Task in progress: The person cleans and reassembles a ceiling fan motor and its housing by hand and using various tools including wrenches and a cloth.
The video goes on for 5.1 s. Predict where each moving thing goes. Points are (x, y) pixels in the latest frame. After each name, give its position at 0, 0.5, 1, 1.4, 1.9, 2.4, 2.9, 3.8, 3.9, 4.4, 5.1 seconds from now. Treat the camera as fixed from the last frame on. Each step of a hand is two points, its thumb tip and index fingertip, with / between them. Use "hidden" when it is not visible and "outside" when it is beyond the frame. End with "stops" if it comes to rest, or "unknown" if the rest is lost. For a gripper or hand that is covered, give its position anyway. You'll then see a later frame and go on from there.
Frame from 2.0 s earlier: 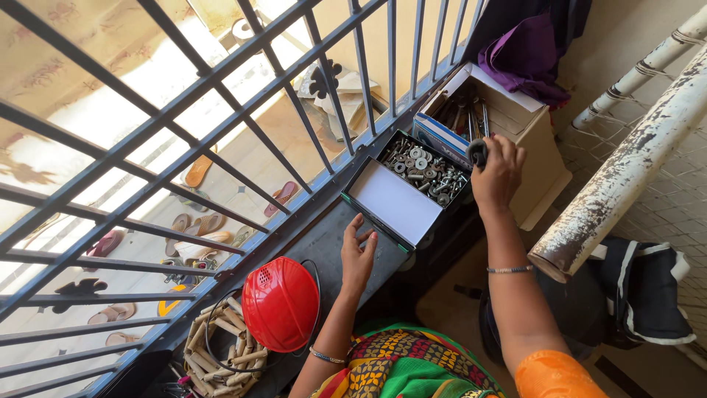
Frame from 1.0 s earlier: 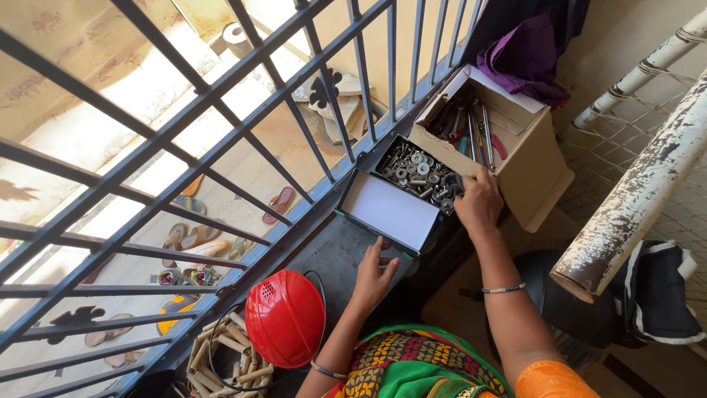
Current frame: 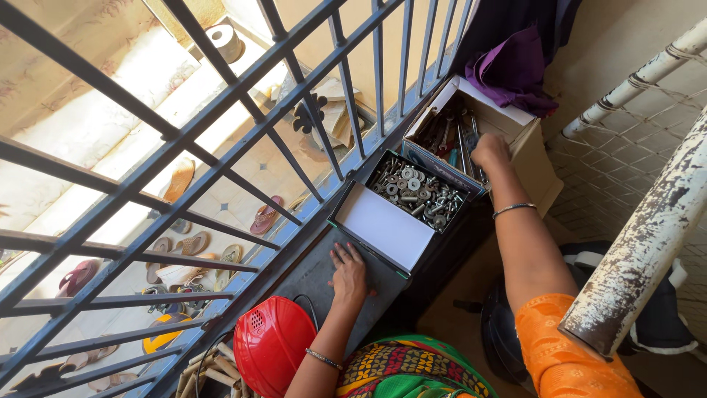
dark grey cloth: (472, 142) (470, 144) (491, 116) (515, 120) (504, 125) (461, 135) (441, 139) (431, 144) (430, 143) (442, 136) (462, 216)
red-handled metal tool: hidden hidden hidden (476, 114) (464, 141) hidden hidden (488, 151) stops
bunch of steel wrenches: (437, 132) (437, 132) (437, 132) (437, 132) (437, 132) hidden hidden hidden hidden (435, 127) (433, 172)
left hand: (377, 297)/(346, 243) (376, 298)/(348, 244) (374, 298)/(350, 243) (374, 297)/(353, 243) (373, 290)/(353, 246) (376, 294)/(354, 252) (378, 297)/(355, 254) (377, 298)/(362, 264) (376, 298)/(361, 264) (375, 299)/(360, 270) (379, 286)/(362, 254)
right hand: (479, 155)/(481, 152) (471, 157)/(480, 154) (495, 132)/(507, 121) (500, 130)/(510, 119) (499, 139)/(499, 128) (453, 128)/(447, 129) (430, 126)/(429, 129) (426, 125)/(438, 116) (425, 124)/(440, 114) (433, 116)/(435, 121) (450, 213)/(446, 165)

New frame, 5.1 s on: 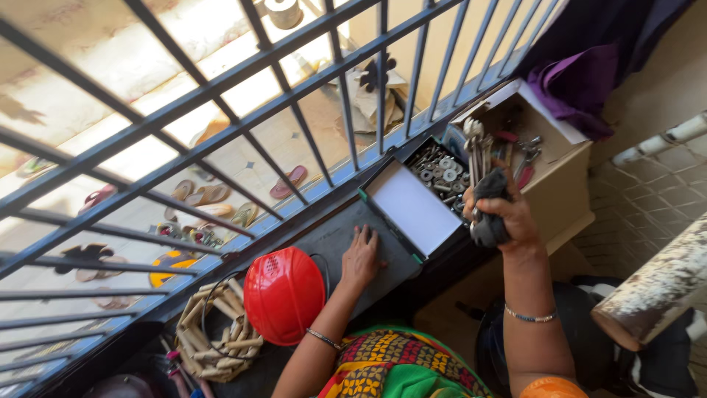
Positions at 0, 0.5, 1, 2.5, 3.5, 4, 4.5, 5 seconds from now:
dark grey cloth: (490, 210) (365, 270) (359, 266) (390, 262) (349, 253) (371, 232) (375, 240) (377, 253)
bunch of steel wrenches: (478, 155) (350, 241) stops
small steel open-ended wrench: hidden hidden hidden (360, 253) (345, 278) (356, 262) (364, 262) (363, 272)
left hand: (384, 264)/(375, 230) (360, 286)/(348, 262) (360, 277)/(349, 255) (351, 266)/(355, 260) (344, 274)/(351, 280) (356, 272)/(362, 270) (364, 267)/(371, 271) (366, 275)/(361, 288)
right hand: (480, 205)/(488, 156) (363, 273)/(354, 242) (372, 253)/(353, 239) (399, 232)/(390, 243) (349, 237)/(346, 248) (369, 216)/(367, 215) (376, 224)/(371, 226) (371, 238)/(375, 238)

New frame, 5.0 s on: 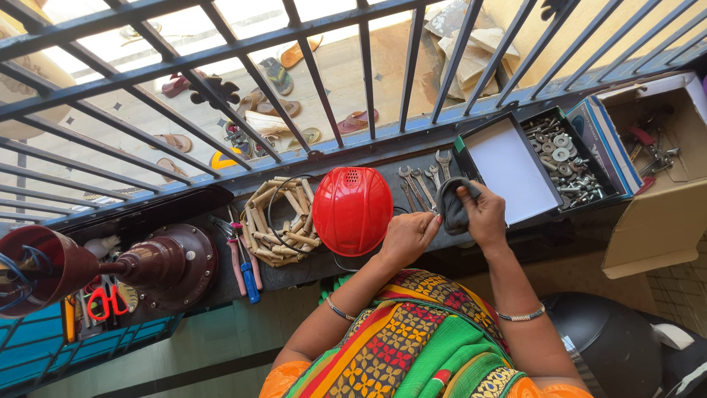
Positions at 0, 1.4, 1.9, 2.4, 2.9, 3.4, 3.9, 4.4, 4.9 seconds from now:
dark grey cloth: (455, 205) (416, 242) (437, 241) (431, 246) (426, 241) (422, 237) (415, 227) (412, 246) (344, 285)
small steel open-ended wrench: (435, 216) (399, 217) (405, 214) (403, 210) (400, 206) (401, 206) (398, 216) (397, 208) (309, 235)
left hand: (440, 219)/(428, 230) (394, 210)/(412, 208) (406, 211)/(411, 209) (412, 211)/(410, 208) (412, 208)/(406, 205) (415, 213)/(407, 207) (412, 221)/(410, 216) (408, 221)/(410, 211) (307, 239)/(313, 238)
right hand: (457, 187)/(458, 190) (405, 234)/(404, 230) (423, 229)/(424, 231) (448, 219)/(426, 216) (461, 217)/(419, 212) (423, 223)/(418, 222) (420, 222)/(412, 220) (422, 245)/(426, 239) (343, 268)/(337, 266)

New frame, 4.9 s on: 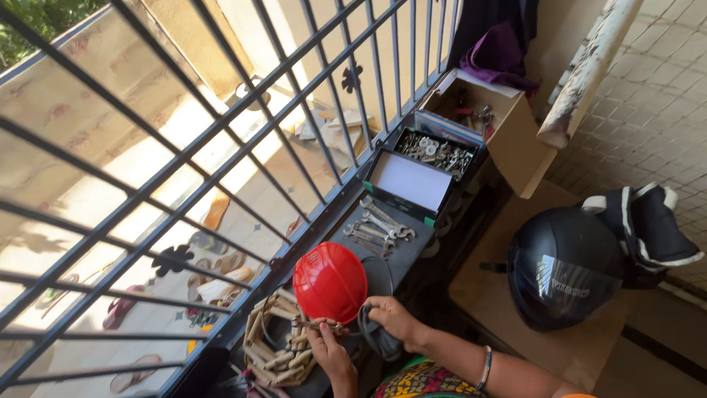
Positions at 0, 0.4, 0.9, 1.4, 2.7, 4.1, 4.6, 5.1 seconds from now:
dark grey cloth: (378, 329) (409, 384) outside (397, 378) (456, 245) (423, 256) (378, 331) outside
small steel open-ended wrench: (323, 324) (341, 379) (265, 386) (281, 346) stops
small steel open-ended wrench: hidden hidden hidden hidden (365, 234) (428, 286) (386, 358) outside
left hand: (324, 325)/(328, 321) (355, 382)/(347, 368) (282, 389)/(278, 377) (293, 383)/(285, 373) (389, 230)/(380, 237) (433, 299)/(434, 306) (393, 360)/(395, 368) outside
right hand: (366, 318)/(361, 320) (406, 355)/(390, 358) (379, 384)/(363, 385) (395, 349)/(378, 352) (453, 228)/(443, 230) (420, 249)/(425, 240) (373, 328)/(378, 324) outside

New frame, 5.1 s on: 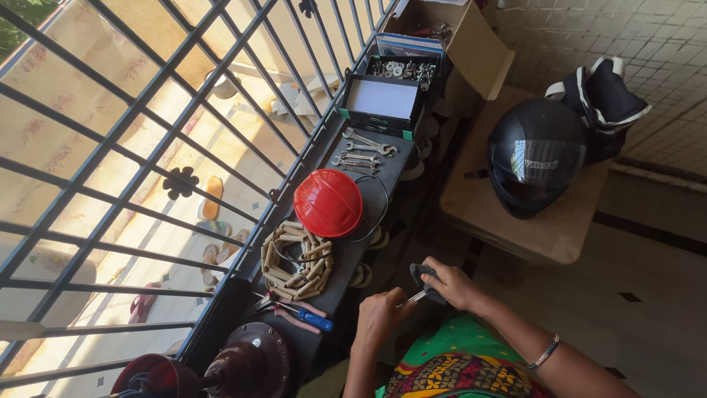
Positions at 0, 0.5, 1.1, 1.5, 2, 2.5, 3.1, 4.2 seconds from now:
dark grey cloth: (428, 282) (387, 291) (402, 279) (423, 244) (400, 290) (416, 285) (440, 241) (436, 243)
small steel open-ended wrench: (414, 298) (355, 283) (399, 292) (410, 292) (398, 314) (402, 299) (296, 297) (292, 272)
left hand: (414, 305)/(401, 303) (373, 289)/(379, 292) (401, 294)/(410, 290) (410, 307)/(412, 328) (400, 312)/(406, 325) (397, 310)/(403, 325) (308, 303)/(314, 300) (305, 268)/(301, 276)
right hand: (419, 277)/(422, 277) (378, 296)/(377, 287) (392, 274)/(392, 273) (414, 233)/(415, 236) (390, 286)/(395, 291) (405, 270)/(405, 276) (431, 222)/(432, 230) (426, 226)/(427, 233)

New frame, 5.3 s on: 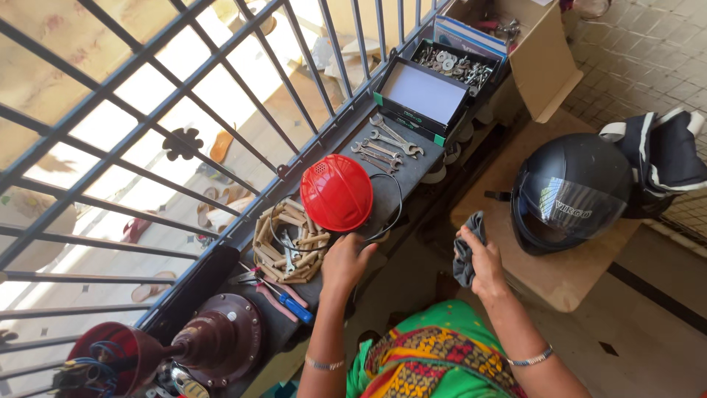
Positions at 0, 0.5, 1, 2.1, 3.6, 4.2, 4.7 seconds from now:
dark grey cloth: (467, 251) (501, 194) (499, 183) (494, 196) (505, 142) (464, 190) (463, 184)
steel open-ended wrench: (380, 148) (380, 148) (367, 150) (368, 154) (491, 192) (440, 169) (453, 167)
left hand: (374, 247)/(359, 244) (402, 156)/(396, 155) (379, 155)/(379, 156) (385, 152)/(377, 161) (467, 204)/(466, 202) (454, 180)/(452, 177) (454, 187)/(452, 183)
right hand: (465, 229)/(462, 236) (493, 176)/(491, 183) (491, 168)/(489, 175) (485, 182)/(483, 186) (495, 126)/(490, 136) (461, 186)/(448, 188) (454, 182)/(442, 183)

